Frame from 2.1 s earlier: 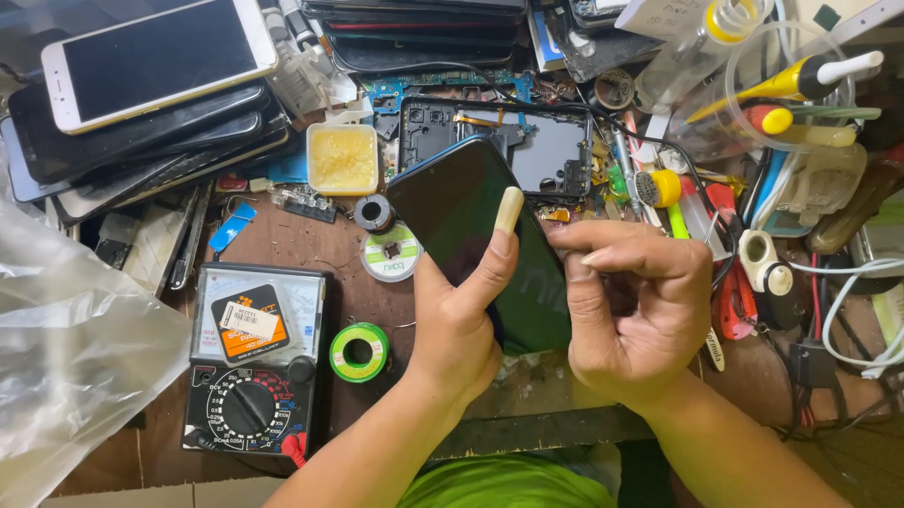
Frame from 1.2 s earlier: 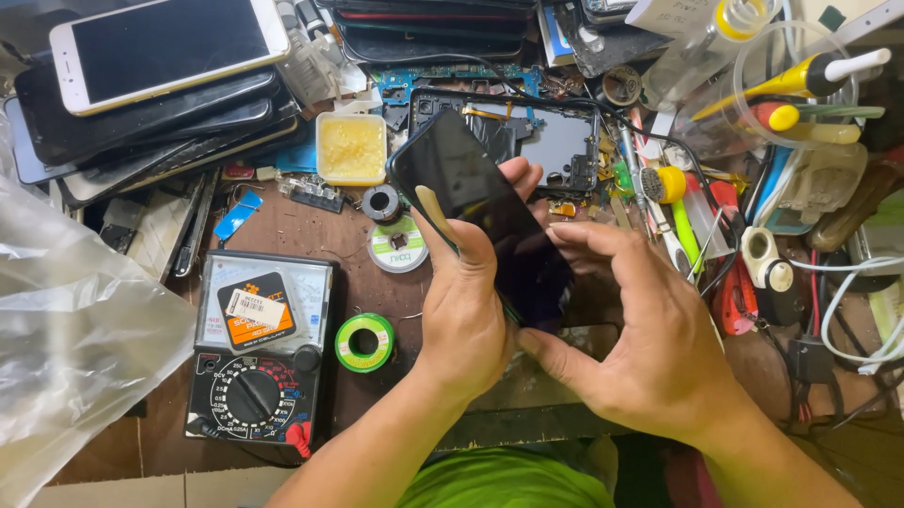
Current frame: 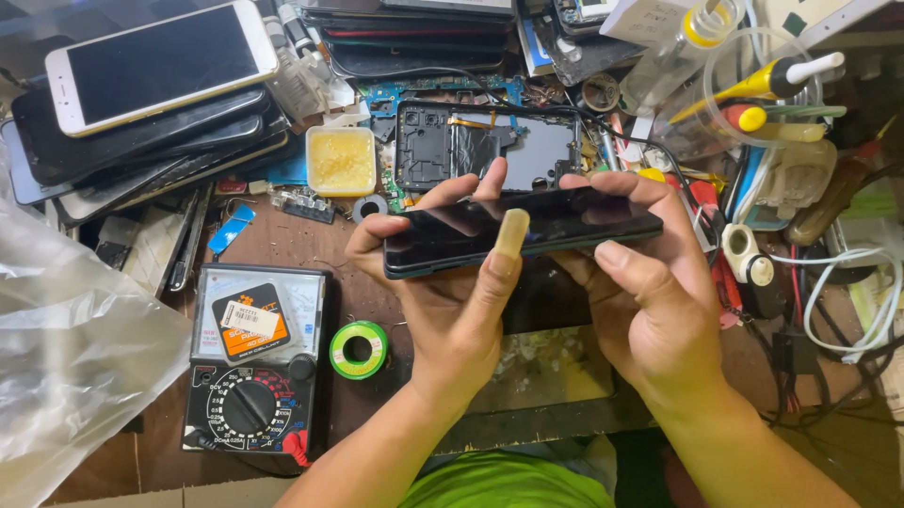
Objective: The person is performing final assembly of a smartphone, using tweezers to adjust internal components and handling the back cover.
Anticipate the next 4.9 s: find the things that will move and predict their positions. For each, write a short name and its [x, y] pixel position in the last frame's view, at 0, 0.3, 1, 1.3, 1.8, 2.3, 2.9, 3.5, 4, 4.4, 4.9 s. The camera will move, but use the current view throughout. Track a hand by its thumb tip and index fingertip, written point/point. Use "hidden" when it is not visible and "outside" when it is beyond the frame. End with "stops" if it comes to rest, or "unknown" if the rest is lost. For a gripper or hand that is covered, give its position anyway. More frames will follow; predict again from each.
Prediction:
black smartphone body: [523, 229] [539, 226] [518, 226] [476, 260] [493, 254] [538, 235] [595, 183] [575, 137] [514, 140] [505, 146] [515, 142]
phone back cover: [520, 255] [544, 259] [524, 256] [462, 285] [476, 259] [484, 265] [477, 268] [446, 280] [455, 292] [468, 287] [485, 276]
left hand: [503, 249]/[413, 239] [487, 261]/[443, 245] [454, 243]/[421, 225] [375, 225]/[373, 166] [524, 226]/[420, 131] [518, 210]/[446, 124] [479, 202]/[413, 134] [373, 226]/[358, 158] [340, 238]/[391, 167] [389, 217]/[410, 163] [422, 223]/[425, 162]
right hand: [609, 251]/[600, 188] [630, 234]/[613, 152] [572, 257]/[603, 164] [539, 324]/[528, 245] [546, 344]/[525, 263] [587, 306]/[526, 270] [652, 236]/[618, 193] [623, 209]/[608, 125] [525, 204]/[513, 134] [519, 205]/[514, 134] [595, 209]/[606, 155]

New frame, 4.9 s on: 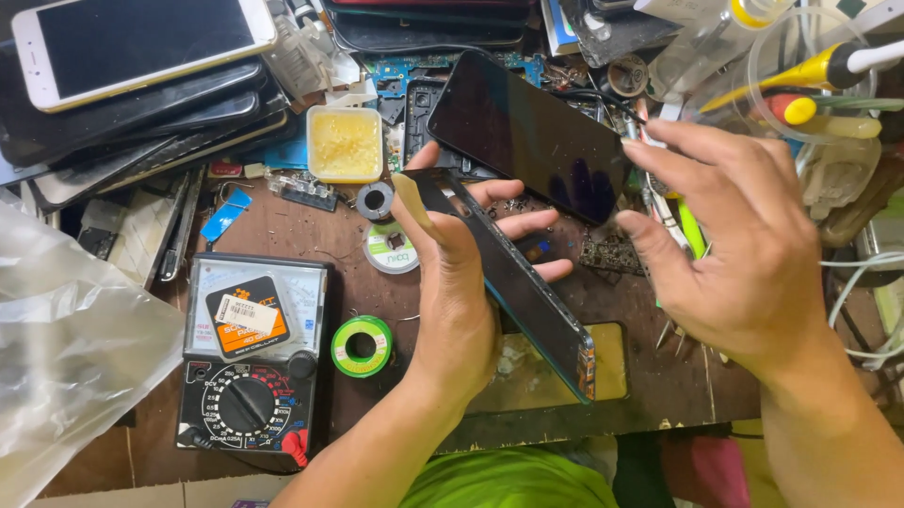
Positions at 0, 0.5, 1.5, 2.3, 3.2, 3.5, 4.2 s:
phone back cover: [501, 279] [494, 275] [513, 273] [513, 289] [531, 261] stops
metal tweezers: [692, 289] [692, 289] [794, 242] [660, 190] [651, 203] stops
left hand: [437, 223]/[437, 150] [422, 217]/[435, 146] [463, 202]/[469, 139] [439, 201]/[472, 155] [451, 211]/[451, 163] [447, 211]/[454, 162] [456, 207]/[456, 162]
right hand: [623, 206]/[638, 147] [723, 264]/[758, 275] [766, 259]/[779, 270] [587, 226]/[634, 190] [573, 214]/[594, 200] stops

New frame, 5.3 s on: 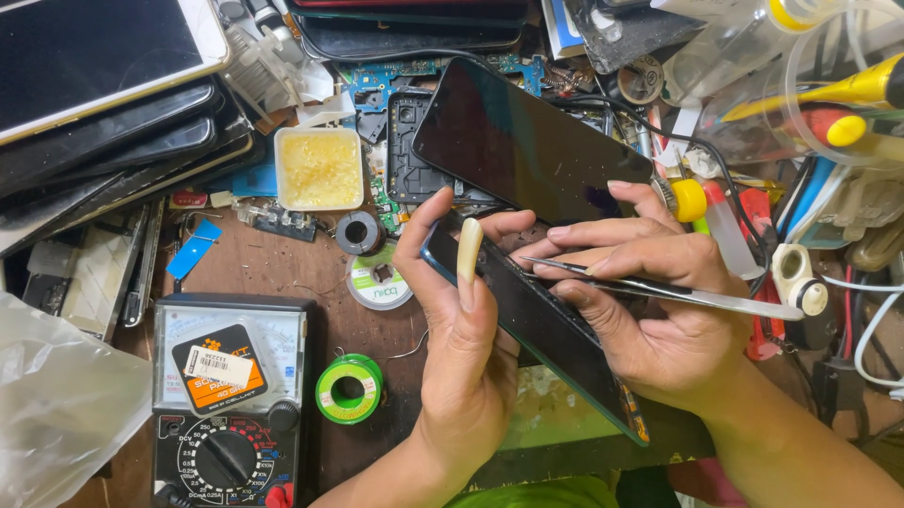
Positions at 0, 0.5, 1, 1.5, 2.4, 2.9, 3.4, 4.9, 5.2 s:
metal tweezers: [661, 289] [668, 287] [661, 297] [660, 302] [663, 287] [669, 286] [663, 297] [699, 276] [751, 274]
left hand: [474, 290]/[449, 204] [469, 286]/[445, 201] [471, 286]/[447, 201] [458, 269]/[453, 202] [457, 265]/[454, 205] [466, 272]/[455, 200] [471, 276]/[455, 200] [419, 254]/[450, 199] [408, 248]/[450, 195]
right hand: [559, 284]/[575, 276] [562, 284]/[588, 280] [557, 284]/[576, 287] [562, 290]/[571, 292] [564, 286]/[599, 274] [574, 286]/[613, 274] [561, 288]/[606, 277] [597, 272]/[637, 262] [640, 266]/[675, 259]

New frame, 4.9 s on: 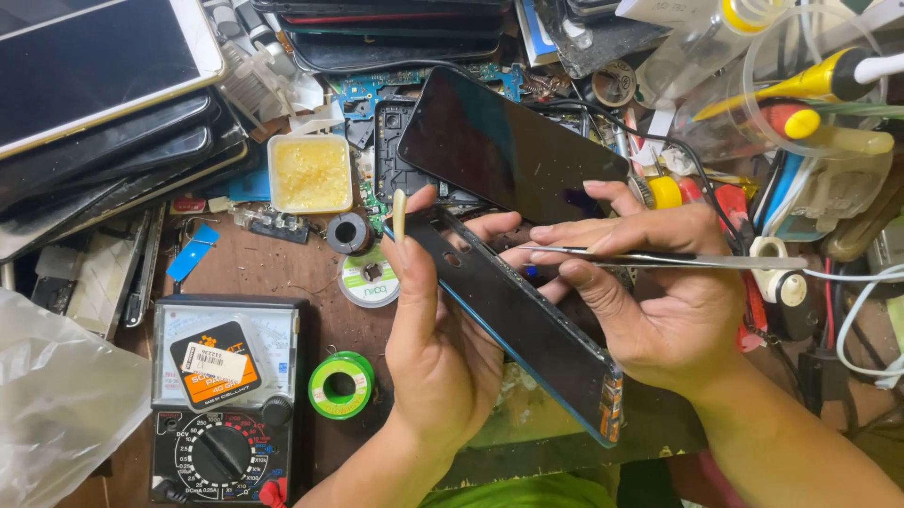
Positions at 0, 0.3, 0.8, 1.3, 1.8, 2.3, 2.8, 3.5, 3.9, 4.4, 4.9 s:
phone back cover: [511, 320] [509, 324] [444, 347] [448, 446] [440, 419] [428, 391] [431, 383] [440, 378] [440, 372] stops
metal tweezers: [661, 260] [708, 256] [903, 269] [747, 347] [678, 314] [609, 286] [658, 277] [666, 269] [683, 257] [684, 266] [692, 257]
left hand: [402, 248]/[433, 199] [392, 243]/[433, 194] [306, 301]/[370, 198] [334, 403]/[388, 271] [352, 395]/[384, 283] [352, 365]/[386, 272] [361, 349]/[387, 272] [367, 346]/[393, 268] [363, 335]/[393, 266] stops
right hand: [569, 260]/[604, 249] [607, 253]/[639, 245] [839, 262]/[810, 248] [676, 340]/[680, 323] [606, 295]/[615, 283] [551, 270]/[558, 263] [596, 252]/[603, 249] [603, 249]/[615, 242] [627, 234]/[636, 227] [619, 242]/[627, 235] [624, 239]/[637, 237]

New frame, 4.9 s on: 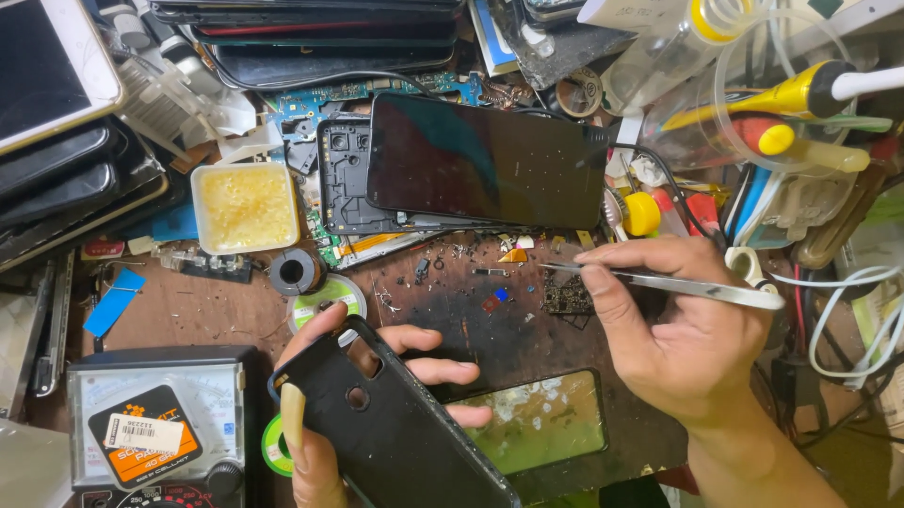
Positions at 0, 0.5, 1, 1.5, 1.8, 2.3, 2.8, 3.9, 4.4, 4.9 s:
phone back cover: [393, 428] [392, 443] [391, 469] [392, 482] [391, 479] [399, 487] [403, 479] [402, 473] [402, 473] [427, 473]
metal tweezers: [661, 284] [729, 295] [724, 315] [657, 320] [615, 322] [614, 309] [617, 314] [601, 307] [604, 309] [649, 326]
left hand: [297, 404]/[338, 306] [302, 431]/[339, 314] [293, 457]/[336, 322] [292, 467]/[335, 325] [285, 454]/[332, 322] [313, 466]/[337, 324] [324, 467]/[339, 322] [322, 466]/[339, 320] [327, 465]/[341, 321] [345, 446]/[352, 316]
right hand: [589, 265]/[604, 261] [676, 295]/[685, 279] [651, 313]/[670, 300] [588, 312]/[609, 296] [557, 322]/[572, 313] [565, 309]/[586, 299] [564, 315]/[581, 303] [546, 307]/[554, 302] [550, 311]/[558, 305] [586, 323]/[607, 312]

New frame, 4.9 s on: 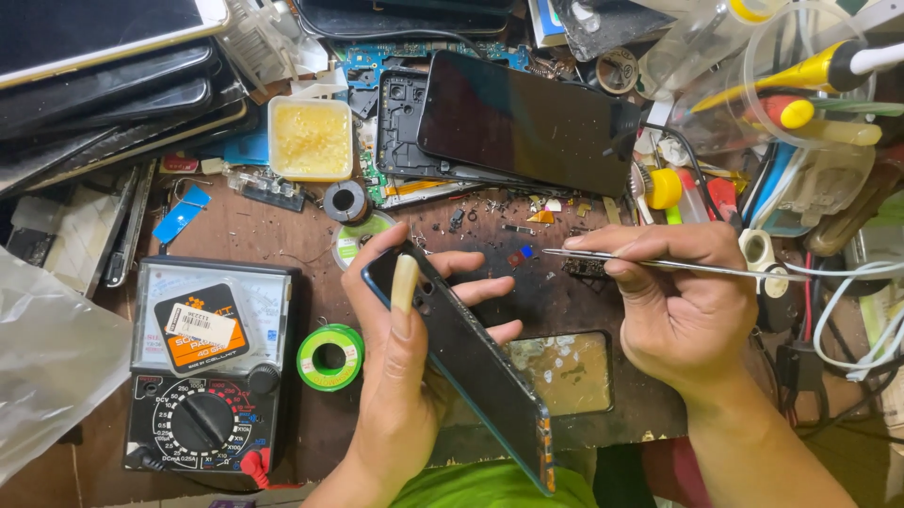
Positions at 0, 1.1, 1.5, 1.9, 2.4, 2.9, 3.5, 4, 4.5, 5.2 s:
phone back cover: [463, 364] [506, 347] [503, 344] [504, 343] [489, 352] [453, 360] [497, 349] stops
metal tweezers: [671, 265] [628, 306] [625, 305] [625, 306] [644, 305] [692, 300] [678, 300] [637, 307] [630, 305] [630, 305]
left hand: [404, 312]/[404, 235] [437, 294]/[440, 225] [436, 293]/[440, 225] [438, 292]/[438, 225] [408, 285]/[440, 221] [364, 267]/[436, 203] [424, 283]/[450, 208] [438, 286]/[440, 215] stops
right hand: [613, 259]/[632, 255] [577, 308]/[579, 298] [572, 307]/[566, 307] [571, 307]/[565, 310] [589, 304]/[583, 308] [645, 307]/[656, 293] [617, 307]/[612, 311] [580, 304]/[584, 296] [570, 301]/[571, 302] [574, 305]/[576, 300]

